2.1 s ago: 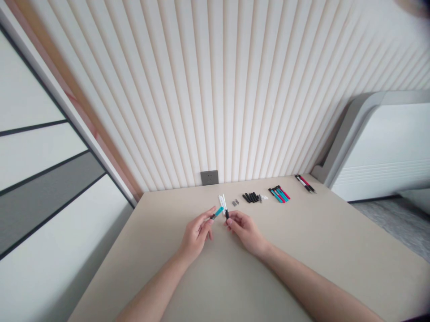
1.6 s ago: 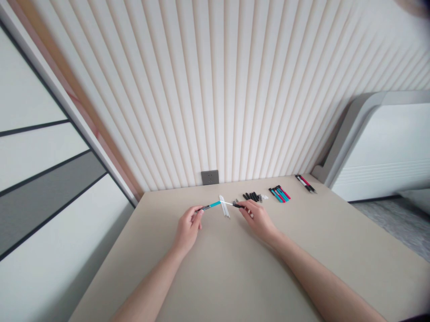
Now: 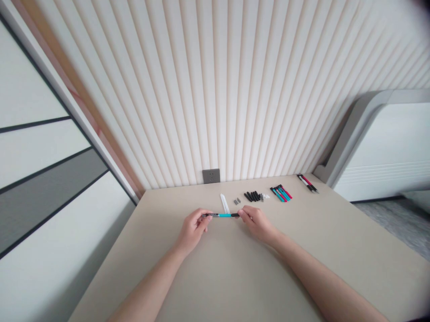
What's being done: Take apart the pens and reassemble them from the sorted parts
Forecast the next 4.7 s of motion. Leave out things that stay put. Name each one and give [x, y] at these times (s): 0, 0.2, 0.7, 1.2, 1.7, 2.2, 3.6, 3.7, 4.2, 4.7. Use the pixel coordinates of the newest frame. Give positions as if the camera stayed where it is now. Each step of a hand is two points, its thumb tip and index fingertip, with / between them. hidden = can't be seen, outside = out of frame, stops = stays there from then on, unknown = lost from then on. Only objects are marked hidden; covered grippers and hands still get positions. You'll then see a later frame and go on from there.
right hand: [240, 211]/[240, 221] [238, 214]/[234, 211] [238, 213]/[235, 216] [238, 214]/[235, 211] [237, 214]/[235, 213] [236, 216]/[233, 213] [235, 218]/[232, 219] [236, 217]/[233, 218] stops

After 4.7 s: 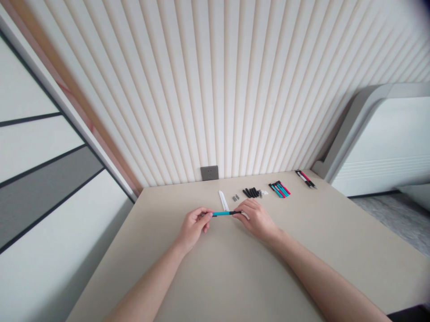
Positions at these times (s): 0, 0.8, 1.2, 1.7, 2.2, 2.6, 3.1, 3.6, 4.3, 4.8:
black pen grip with refill: [235, 213] [234, 212] [233, 212] [232, 210] stops
silver pen tip cone: hidden hidden hidden [261, 193] [238, 199] [238, 201] [237, 205] stops
right hand: [235, 215]/[234, 215] [234, 217]/[232, 214] [256, 194]/[253, 195] [265, 197]/[263, 199] [241, 202]/[238, 199] [240, 203]/[238, 201] [237, 206]/[236, 204] [236, 208]/[234, 208] stops

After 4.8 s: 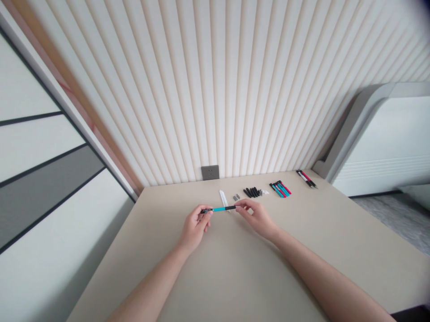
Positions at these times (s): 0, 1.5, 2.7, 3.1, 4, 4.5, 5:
teal pen barrel: [214, 210] [216, 212] [221, 214] [221, 219] [218, 217] [222, 222] [241, 207]
black pen grip with refill: [230, 207] [232, 212] [234, 213] hidden hidden [230, 245] [246, 228]
silver pen tip cone: [238, 207] [239, 211] hidden hidden hidden [234, 258] [248, 237]
left hand: [212, 212]/[212, 211] [211, 212]/[212, 212] [216, 218]/[218, 214] [218, 222]/[220, 218] [217, 217]/[212, 207] [219, 220]/[218, 205] [217, 218]/[222, 214]
right hand: [238, 207]/[235, 208] [238, 207]/[244, 223] [235, 211]/[237, 220] [233, 217]/[242, 229] [226, 229]/[221, 230] [223, 230]/[218, 214] [239, 207]/[233, 203]

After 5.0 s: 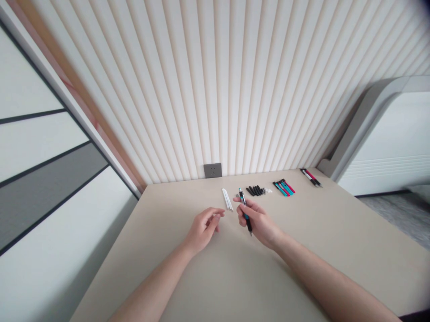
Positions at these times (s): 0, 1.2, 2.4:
teal pen barrel: [244, 206] [254, 210] [214, 207]
black pen grip with refill: [249, 226] [248, 234] [229, 225]
silver pen tip cone: [251, 235] [245, 241] [234, 230]
left hand: [220, 216]/[224, 212] [223, 218]/[226, 224] [227, 219]/[227, 218]
right hand: [242, 205]/[236, 201] [257, 197]/[250, 217] [228, 231]/[221, 215]

